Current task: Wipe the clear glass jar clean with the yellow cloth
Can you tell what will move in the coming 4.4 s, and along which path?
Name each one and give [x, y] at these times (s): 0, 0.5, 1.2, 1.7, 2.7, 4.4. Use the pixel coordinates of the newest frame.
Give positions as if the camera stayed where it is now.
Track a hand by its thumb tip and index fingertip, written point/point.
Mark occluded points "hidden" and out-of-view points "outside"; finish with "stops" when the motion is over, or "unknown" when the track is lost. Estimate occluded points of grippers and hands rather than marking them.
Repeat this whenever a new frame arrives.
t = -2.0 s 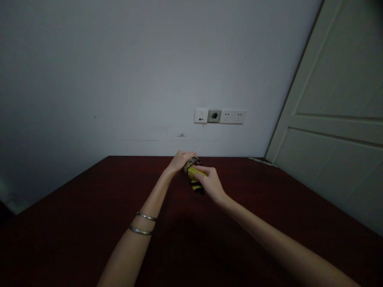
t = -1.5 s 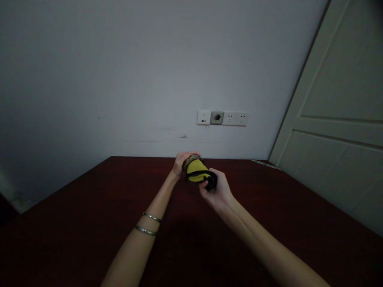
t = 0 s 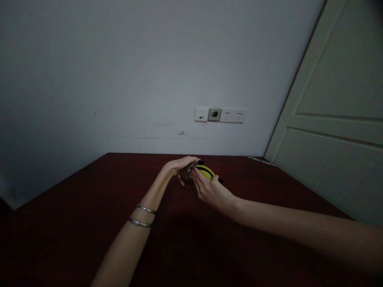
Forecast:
clear glass jar: [189, 174] [197, 169] [205, 166] [201, 164] [195, 168] [192, 165]
yellow cloth with black trim: [205, 172] [212, 168] [213, 181] [214, 173] [218, 153] [209, 163]
left hand: [201, 160]/[200, 172] [208, 156]/[200, 166] [209, 153]/[211, 158] [201, 155]/[207, 156] [199, 154]/[208, 170] [197, 153]/[197, 160]
right hand: [203, 186]/[185, 176] [206, 184]/[198, 185] [212, 181]/[202, 178] [218, 168]/[218, 167] [223, 162]/[216, 144] [199, 179]/[195, 173]

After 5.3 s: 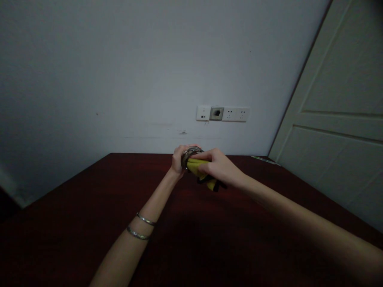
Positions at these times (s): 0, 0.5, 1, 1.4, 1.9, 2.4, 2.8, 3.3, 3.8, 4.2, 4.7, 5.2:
clear glass jar: [191, 157] [189, 156] [189, 161] [189, 161] [186, 159] [190, 158] [195, 160] [193, 161] [195, 159] stops
yellow cloth with black trim: [202, 171] [210, 150] [196, 162] [198, 163] [207, 166] [200, 151] [205, 151] [190, 152] [195, 150] [193, 151] [195, 150] [210, 155]
left hand: [188, 146]/[198, 149] [182, 146]/[190, 147] [188, 151]/[195, 155] [187, 151]/[197, 155] [184, 149]/[194, 152] [186, 150]/[193, 151] [192, 150]/[201, 155] [190, 146]/[198, 148] [192, 146]/[201, 149] [193, 145]/[200, 149] [195, 145]/[203, 150] [198, 149]/[209, 155]
right hand: [202, 171]/[189, 170] [214, 159]/[205, 136] [197, 177]/[184, 164] [200, 183]/[183, 166] [213, 172]/[196, 155] [204, 160]/[195, 144] [199, 156]/[201, 139] [202, 161]/[187, 150] [204, 157]/[191, 146] [204, 159]/[190, 147] [204, 157]/[190, 146] [216, 158]/[203, 150]

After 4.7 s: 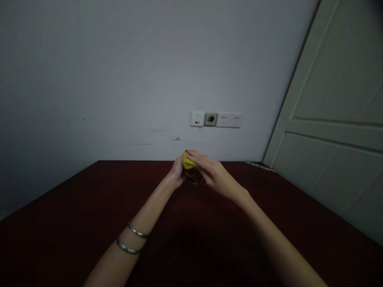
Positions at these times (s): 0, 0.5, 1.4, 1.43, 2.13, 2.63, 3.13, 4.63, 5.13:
clear glass jar: [192, 173] [191, 170] [190, 168] [189, 167] [186, 162] [186, 161] [191, 164] [190, 163] [191, 172]
yellow cloth with black trim: [189, 162] [206, 167] [205, 165] [206, 165] [197, 165] [190, 171] [199, 157] [194, 170] [215, 158]
left hand: [189, 154]/[198, 160] [192, 158]/[204, 165] [191, 157]/[202, 163] [190, 157]/[201, 162] [181, 153]/[189, 153] [180, 152]/[189, 151] [186, 154]/[198, 157] [188, 154]/[196, 155] [193, 156]/[205, 171]
right hand: [198, 169]/[183, 156] [212, 171]/[197, 161] [210, 170]/[197, 158] [211, 170]/[198, 158] [205, 170]/[190, 158] [202, 174]/[185, 162] [214, 166]/[194, 154] [218, 177]/[187, 172] [232, 167]/[206, 157]

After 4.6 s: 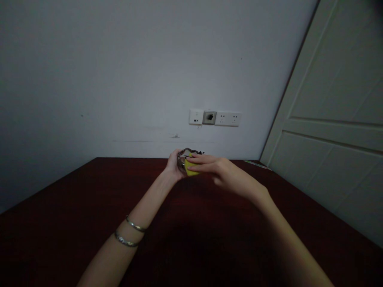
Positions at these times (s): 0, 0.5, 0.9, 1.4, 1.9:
clear glass jar: [188, 160] [189, 169] [194, 174] [196, 175] [190, 162]
yellow cloth with black trim: [192, 167] [212, 155] [187, 162] [200, 162] [206, 158]
left hand: [187, 152]/[194, 152] [191, 153]/[202, 168] [197, 154]/[209, 164] [196, 151]/[212, 170] [184, 145]/[201, 156]
right hand: [215, 173]/[185, 169] [229, 164]/[204, 154] [201, 177]/[180, 167] [212, 167]/[193, 160] [213, 164]/[197, 152]

